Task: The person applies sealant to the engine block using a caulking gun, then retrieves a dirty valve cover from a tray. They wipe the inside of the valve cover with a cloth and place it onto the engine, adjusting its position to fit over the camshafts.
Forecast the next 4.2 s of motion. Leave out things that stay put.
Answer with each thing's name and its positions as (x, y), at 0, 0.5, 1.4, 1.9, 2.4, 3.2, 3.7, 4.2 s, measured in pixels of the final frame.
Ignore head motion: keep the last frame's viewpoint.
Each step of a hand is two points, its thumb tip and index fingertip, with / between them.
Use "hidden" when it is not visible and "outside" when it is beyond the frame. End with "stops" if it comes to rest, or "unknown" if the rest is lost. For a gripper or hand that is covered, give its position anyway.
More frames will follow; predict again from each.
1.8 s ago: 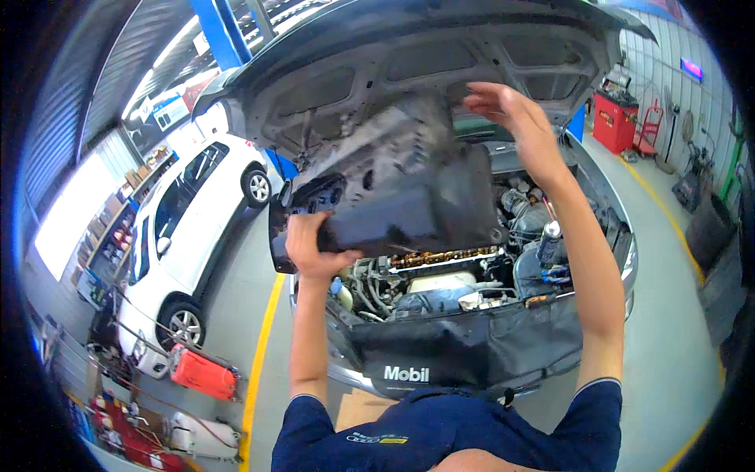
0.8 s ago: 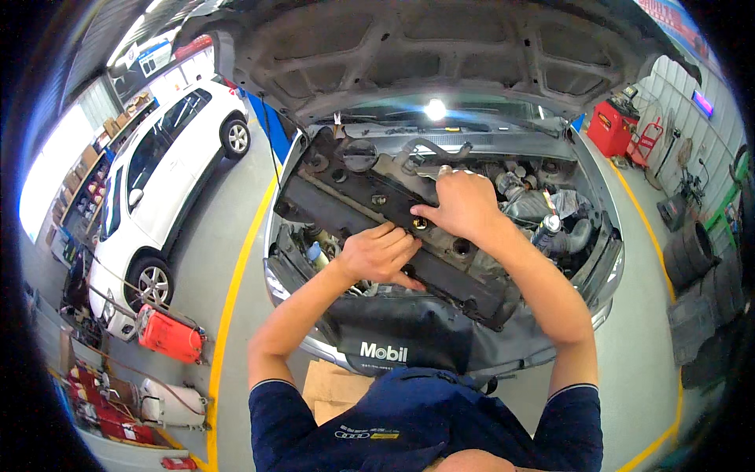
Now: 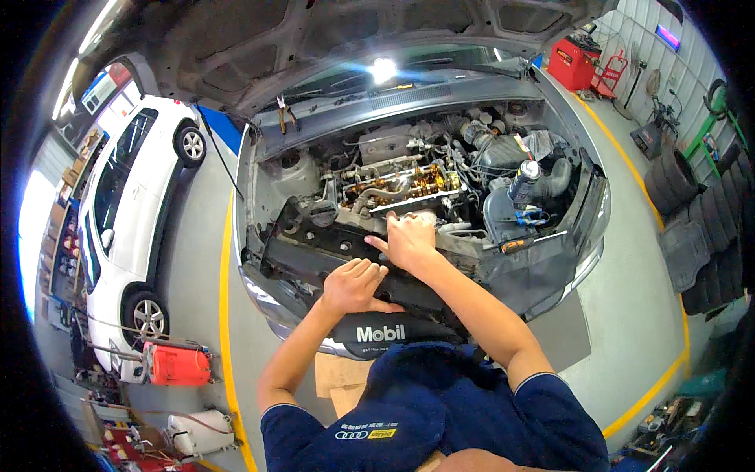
dirty black valve cover: (368, 262) (368, 273) (386, 205) (396, 198) (395, 210) (395, 212) (401, 192) (399, 183)
left hand: (400, 306)/(382, 274) (401, 307)/(381, 278) (352, 245)/(343, 237) (322, 233)/(312, 226) (309, 246)/(305, 243) (310, 247)/(309, 245) (333, 221)/(327, 219) (340, 208)/(325, 201)
right hand: (370, 242)/(396, 223) (358, 251)/(389, 247) (384, 200)/(404, 184) (389, 190)/(408, 173) (381, 201)/(399, 184) (382, 204)/(401, 185) (395, 183)/(411, 167) (394, 177)/(409, 163)

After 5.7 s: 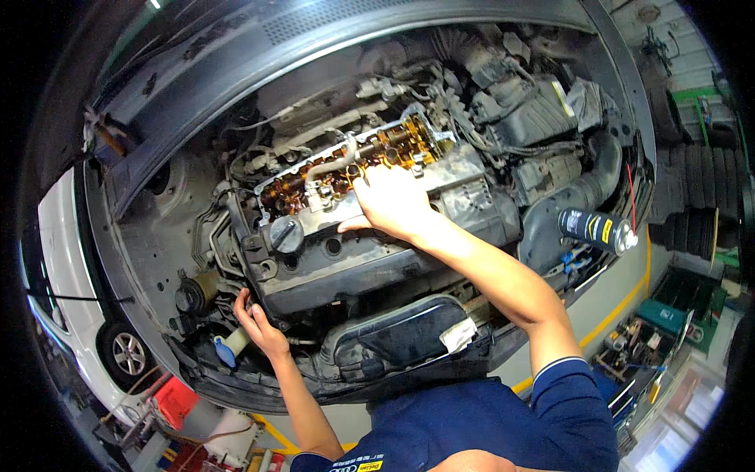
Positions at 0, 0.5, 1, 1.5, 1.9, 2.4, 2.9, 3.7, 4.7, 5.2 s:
dirty black valve cover: (375, 238) (378, 245) (362, 275) (476, 363) (515, 373) (509, 374) (491, 380) (450, 394) (447, 372) (442, 361)
left hand: (252, 307)/(244, 292) (251, 309)/(249, 291) (253, 333)/(236, 305) (417, 373)/(406, 330) (449, 391)/(441, 349) (437, 397)/(424, 356) (370, 420)/(351, 382) (337, 440)/(328, 410) (321, 425)/(308, 390) (314, 418)/(304, 382)
right hand: (345, 231)/(370, 194) (344, 238)/(368, 198) (319, 300)/(353, 240) (440, 395)/(495, 344) (503, 400)/(547, 366) (503, 396)/(545, 360) (486, 406)/(528, 369) (442, 394)/(466, 359) (435, 359)/(465, 323) (432, 350)/(459, 309)

